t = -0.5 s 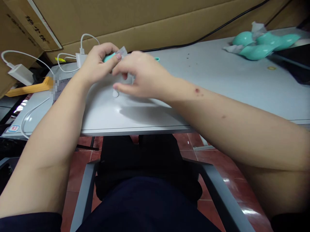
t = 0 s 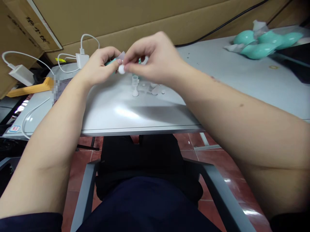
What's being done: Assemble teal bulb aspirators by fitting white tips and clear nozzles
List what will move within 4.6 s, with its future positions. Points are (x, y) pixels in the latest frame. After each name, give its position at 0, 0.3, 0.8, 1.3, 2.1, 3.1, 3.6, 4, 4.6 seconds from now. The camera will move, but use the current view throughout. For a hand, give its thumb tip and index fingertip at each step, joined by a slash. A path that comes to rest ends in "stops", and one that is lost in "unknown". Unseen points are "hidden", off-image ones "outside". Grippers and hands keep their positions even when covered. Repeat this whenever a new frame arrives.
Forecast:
teal bulb: (111, 62) (114, 64) (113, 64) (114, 66) (118, 66) (114, 70) (114, 67) (113, 63) hidden
clear plastic nozzle: (121, 56) (125, 59) (125, 60) (127, 63) (128, 63) (112, 57) (112, 57) (112, 57) hidden
white cone tip: (122, 69) (133, 52) (131, 57) (131, 61) (133, 62) (109, 48) (110, 47) (112, 45) (112, 45)
white cone tip: (135, 92) (135, 92) (135, 92) (135, 92) (135, 92) (135, 92) (135, 92) (136, 92) (135, 72)
left hand: (126, 63)/(122, 66) (128, 66)/(124, 69) (130, 65)/(124, 70) (131, 68)/(126, 71) (138, 68)/(126, 71) (124, 59)/(110, 52) (145, 64)/(131, 66) (136, 97)/(134, 93) (134, 77)/(128, 75)
right hand: (123, 66)/(123, 70) (132, 51)/(136, 48) (133, 56)/(134, 54) (131, 64)/(129, 60) (127, 66)/(128, 61) (145, 73)/(143, 75) (146, 92)/(148, 84) (145, 95)/(148, 89) (145, 71)/(142, 70)

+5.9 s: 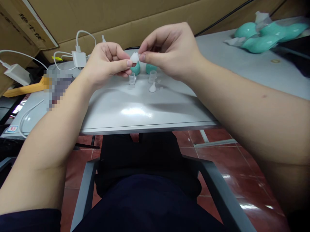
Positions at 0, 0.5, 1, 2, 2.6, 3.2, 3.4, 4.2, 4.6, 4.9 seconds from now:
white cone tip: (135, 58) (135, 61) (136, 64) (138, 72) (136, 66) (132, 89) stops
clear plastic nozzle: (133, 79) (133, 79) (133, 79) (133, 79) (133, 79) hidden hidden (132, 77) (133, 63) (134, 63)
left hand: (133, 65)/(124, 63) (134, 68)/(136, 58) (133, 71)/(136, 63) (134, 78)/(136, 73) (141, 73)/(136, 65) (130, 94)/(132, 91) (131, 90)/(132, 88) (137, 80)/(131, 75) (140, 68)/(135, 59) (138, 67)/(135, 57)
right hand: (137, 58)/(139, 55) (133, 67)/(140, 59) (135, 70)/(142, 61) (138, 76)/(142, 65) (137, 69)/(139, 61) (142, 83)/(144, 84) (144, 85)/(146, 85) (139, 81)/(141, 81) (144, 58)/(140, 52) (145, 54)/(141, 51)

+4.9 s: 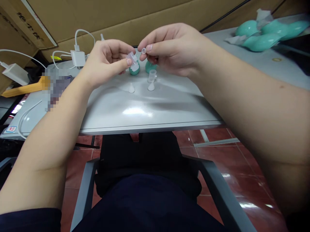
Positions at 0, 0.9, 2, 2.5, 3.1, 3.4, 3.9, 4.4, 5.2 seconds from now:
clear plastic nozzle: (133, 62) (134, 61) (134, 61) (135, 55) (136, 59) (135, 57) (134, 58) (132, 60) (150, 30)
small clear ring cap: (144, 51) (137, 58) (138, 60) (138, 54) hidden hidden hidden hidden (154, 23)
left hand: (137, 65)/(135, 55) (139, 65)/(138, 56) (137, 66)/(142, 52) (136, 56)/(142, 46) (141, 62)/(134, 66) (145, 60)/(135, 65) (135, 61)/(133, 65) (141, 58)/(137, 59) (138, 58)/(134, 37)
right hand: (145, 52)/(140, 49) (136, 62)/(140, 53) (134, 64)/(141, 56) (136, 57)/(138, 41) (129, 64)/(135, 63) (131, 63)/(134, 61) (131, 63)/(136, 62) (132, 61)/(134, 62) (153, 28)/(155, 32)

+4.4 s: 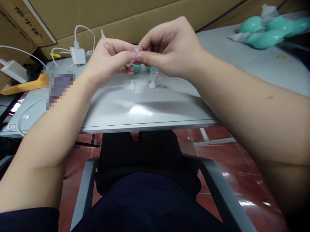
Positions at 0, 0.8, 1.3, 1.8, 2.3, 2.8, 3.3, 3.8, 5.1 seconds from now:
clear plastic nozzle: (133, 57) (152, 25) (146, 43) (140, 48) (139, 50) (139, 54) (139, 60) (138, 55) (129, 56)
teal bulb: (136, 68) (136, 68) (133, 60) (127, 61) (124, 60) (124, 62) (125, 64) (124, 60) (117, 62)
small clear ring cap: hidden (156, 18) (148, 37) (142, 43) (142, 44) (141, 50) (142, 55) (140, 51) hidden
left hand: (142, 54)/(137, 56) (139, 55)/(135, 33) (139, 68)/(141, 60) (139, 66)/(136, 63) (140, 65)/(130, 64) (142, 65)/(131, 68) (137, 70)/(135, 66) (138, 65)/(140, 58) (128, 67)/(124, 64)
right hand: (133, 58)/(135, 59) (155, 23)/(157, 28) (149, 39)/(153, 20) (138, 50)/(143, 40) (135, 55)/(142, 47) (133, 62)/(142, 50) (135, 66)/(140, 54) (133, 63)/(141, 50) (134, 80)/(132, 81)

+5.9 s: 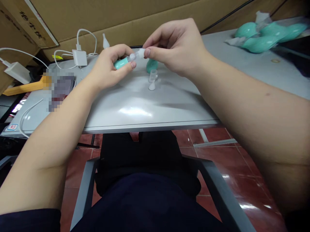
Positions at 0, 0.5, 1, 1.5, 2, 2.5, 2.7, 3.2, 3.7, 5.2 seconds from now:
white cone tip: (141, 53) (143, 54) (142, 58) (141, 60) (140, 64) (142, 53) (144, 43) (129, 38) stops
clear plastic nozzle: (134, 57) (135, 57) (134, 60) (134, 61) (134, 65) (134, 55) (134, 53) (128, 49) (130, 52) (130, 52)
teal bulb: (121, 64) (122, 63) (123, 65) (123, 66) (124, 68) (123, 62) (127, 62) (130, 66) stops
white cone tip: (152, 86) (152, 86) (152, 86) (152, 86) (152, 86) (152, 86) (152, 86) (152, 86) (152, 86) (147, 79)
small clear ring cap: (132, 57) (133, 57) (133, 60) (133, 61) (134, 63) (133, 54) (132, 53) hidden hidden hidden
left hand: (134, 66)/(132, 64) (141, 65)/(137, 62) (142, 66)/(137, 64) (142, 65)/(137, 65) (140, 71)/(136, 69) (143, 59)/(136, 62) (145, 59)/(137, 59) (137, 56)/(128, 44) (130, 65)/(128, 24) (143, 83)/(146, 74)
right hand: (137, 60)/(143, 51) (134, 66)/(144, 55) (133, 69)/(144, 58) (135, 68)/(144, 61) (134, 72)/(144, 65) (134, 60)/(142, 53) (150, 42)/(143, 13) (151, 46)/(143, 35) (157, 40)/(149, 39) (164, 80)/(158, 80)

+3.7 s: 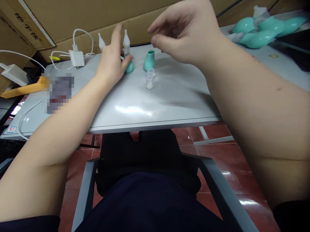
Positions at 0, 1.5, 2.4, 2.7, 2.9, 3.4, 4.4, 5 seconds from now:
white cone tip: (150, 85) (144, 78) (140, 56) (140, 55) (140, 55) (140, 57) (138, 51) (138, 49)
left hand: (128, 65)/(124, 23) (141, 82)/(143, 73) (148, 58)/(138, 54) (148, 57)/(138, 54) (149, 58)/(137, 53) (139, 63)/(137, 54) (132, 56)/(134, 47) (134, 53)/(135, 47)
right hand: (153, 39)/(145, 37) (161, 78)/(156, 79) (137, 58)/(146, 52) (136, 58)/(147, 53) (135, 56)/(146, 50) (135, 58)/(146, 52) (135, 52)/(144, 49) (135, 49)/(146, 45)

